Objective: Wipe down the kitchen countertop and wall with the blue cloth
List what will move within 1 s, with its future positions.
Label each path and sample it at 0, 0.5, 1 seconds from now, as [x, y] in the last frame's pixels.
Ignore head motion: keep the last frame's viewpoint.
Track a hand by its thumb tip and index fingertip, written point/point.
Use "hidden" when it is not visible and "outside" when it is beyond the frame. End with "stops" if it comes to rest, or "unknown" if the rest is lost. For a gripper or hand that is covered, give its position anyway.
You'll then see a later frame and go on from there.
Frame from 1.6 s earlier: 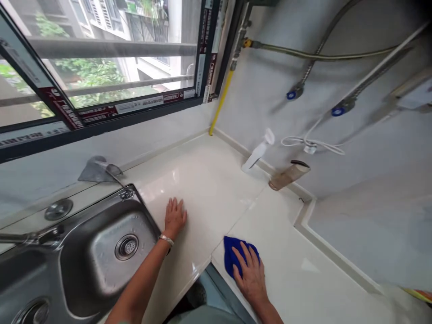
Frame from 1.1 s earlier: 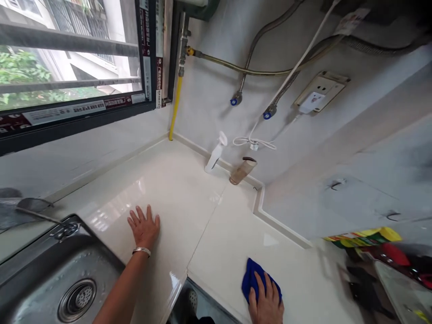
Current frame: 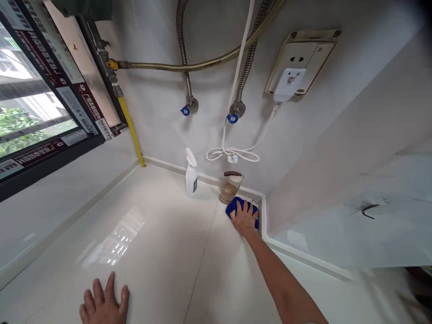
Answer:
blue cloth: [242, 212] [242, 210] [231, 255]
right hand: [235, 211]/[238, 201] [235, 211]/[237, 201] [222, 260]/[223, 243]

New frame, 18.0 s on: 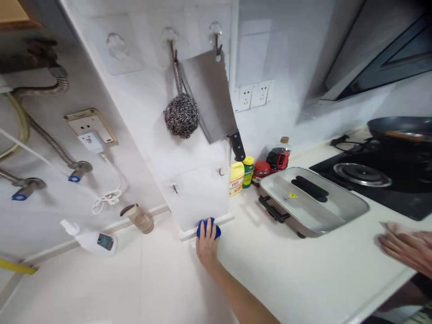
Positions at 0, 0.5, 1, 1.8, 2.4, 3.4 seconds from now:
blue cloth: [209, 229] [201, 287] outside [229, 319] outside hidden
right hand: [200, 238]/[203, 222] [189, 315]/[186, 286] outside/[199, 310] [255, 322]/[251, 304] outside/[241, 310] [171, 262]/[169, 261]

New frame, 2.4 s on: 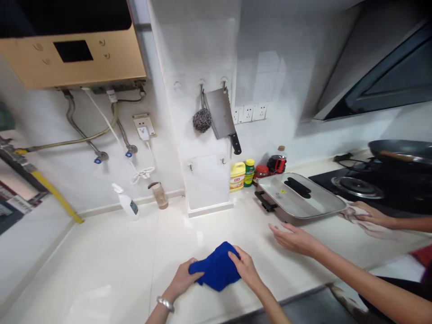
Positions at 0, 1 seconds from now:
left hand: [204, 271]/[201, 268] [130, 215]/[117, 216]
right hand: [228, 250]/[226, 249] [183, 212]/[181, 212]

